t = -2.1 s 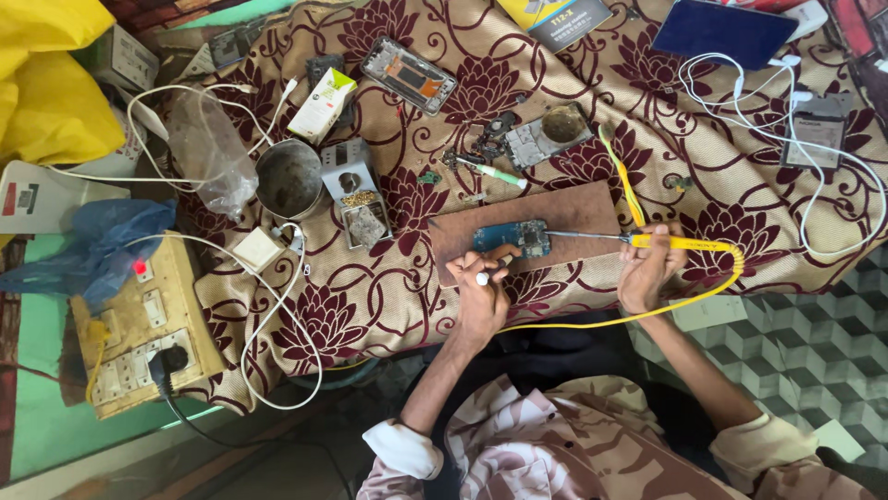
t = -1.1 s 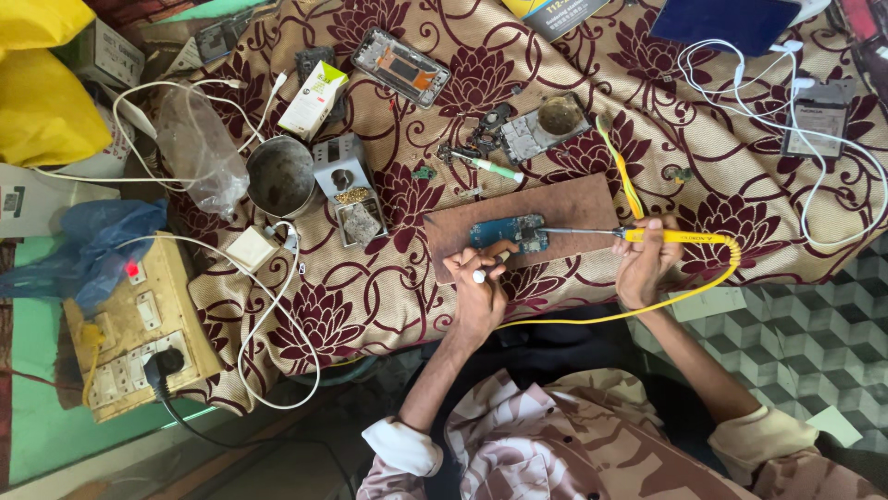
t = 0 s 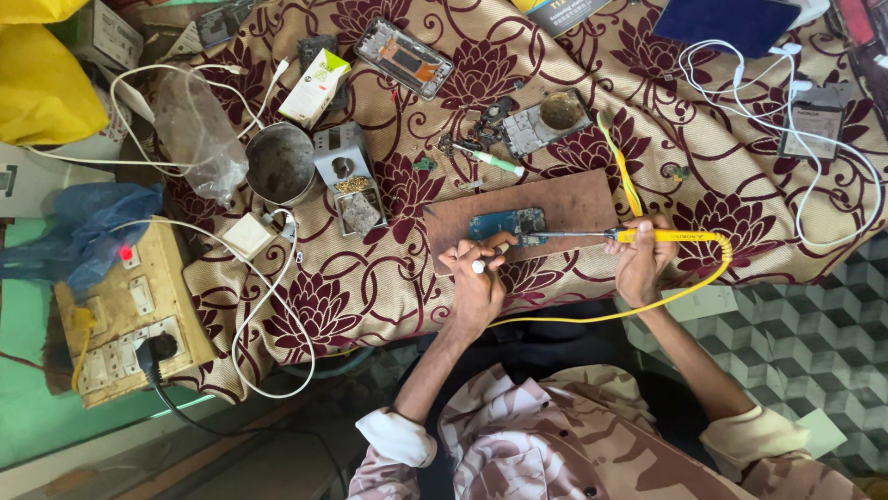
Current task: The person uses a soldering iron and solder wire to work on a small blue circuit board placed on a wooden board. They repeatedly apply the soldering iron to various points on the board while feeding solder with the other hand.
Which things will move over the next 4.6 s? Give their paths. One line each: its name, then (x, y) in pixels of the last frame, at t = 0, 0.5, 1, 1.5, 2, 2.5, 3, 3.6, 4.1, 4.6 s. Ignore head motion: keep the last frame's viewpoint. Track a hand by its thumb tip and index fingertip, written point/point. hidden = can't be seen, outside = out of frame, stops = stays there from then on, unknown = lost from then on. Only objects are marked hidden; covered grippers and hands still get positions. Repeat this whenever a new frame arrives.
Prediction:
yellow soldering iron: (630, 236) (630, 235) (643, 231) (662, 235) (655, 237) (648, 238) (645, 238) (643, 233) (639, 225) (630, 230)
right hand: (645, 226)/(632, 232) (642, 224)/(628, 230) (657, 220)/(647, 227) (682, 222)/(674, 225) (676, 225)/(662, 230) (660, 226)/(653, 238) (662, 229)/(649, 235) (662, 225)/(646, 227) (657, 233)/(638, 216) (644, 225)/(629, 223)

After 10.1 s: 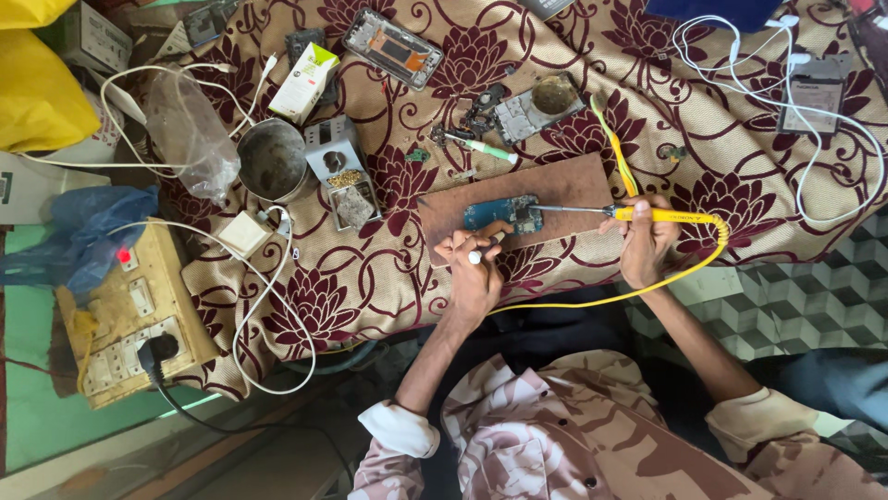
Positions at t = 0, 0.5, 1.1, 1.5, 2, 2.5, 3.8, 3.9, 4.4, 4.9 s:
yellow soldering iron: (627, 214) (629, 220) (624, 195) (611, 166) (592, 168) (614, 173) (630, 62) (630, 58) (607, 69) (649, 134)
small white-capped screwdriver: (477, 254) (482, 256) (491, 248) (494, 240) (489, 239) (484, 233) (488, 228) (487, 229) (488, 226) (483, 233)
left hand: (486, 252)/(488, 240) (491, 257)/(496, 248) (498, 248)/(500, 236) (500, 242)/(502, 230) (496, 242)/(497, 227) (493, 237)/(494, 224) (500, 228)/(497, 221) (500, 226)/(495, 219) (498, 225)/(497, 217) (494, 227)/(489, 222)
right hand: (641, 204)/(627, 209) (640, 208)/(634, 214) (624, 185)/(623, 193) (605, 152)/(610, 170) (577, 160)/(595, 175) (608, 163)/(614, 175) (618, 53)/(623, 73) (618, 50)/(626, 66) (591, 61)/(601, 74) (662, 134)/(649, 126)

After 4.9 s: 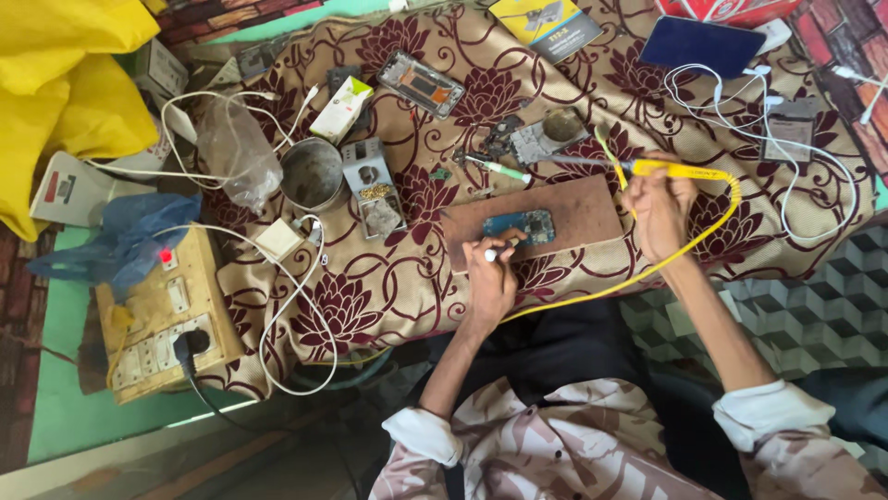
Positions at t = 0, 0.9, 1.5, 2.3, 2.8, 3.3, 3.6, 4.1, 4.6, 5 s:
yellow soldering iron: (645, 168) (642, 229) (631, 235) (627, 237) (627, 239) (627, 245) (624, 244) (608, 222) (588, 215) (599, 221)
small white-capped screwdriver: (494, 254) (491, 268) (490, 269) (490, 269) (491, 271) (493, 272) (495, 272) (500, 274) stops
left hand: (504, 249)/(501, 243) (496, 267)/(498, 259) (495, 268)/(495, 256) (496, 267)/(496, 258) (497, 270)/(497, 260) (498, 269)/(499, 259) (500, 274)/(503, 264) (504, 280)/(508, 264) (508, 275)/(516, 266) (508, 274)/(514, 264)
right hand: (657, 168)/(645, 161) (656, 223)/(636, 225) (641, 230)/(626, 228) (637, 236)/(623, 230) (638, 236)/(625, 232) (633, 236)/(625, 239) (630, 238)/(627, 239) (602, 218)/(612, 226) (572, 205)/(591, 229) (587, 214)/(600, 221)

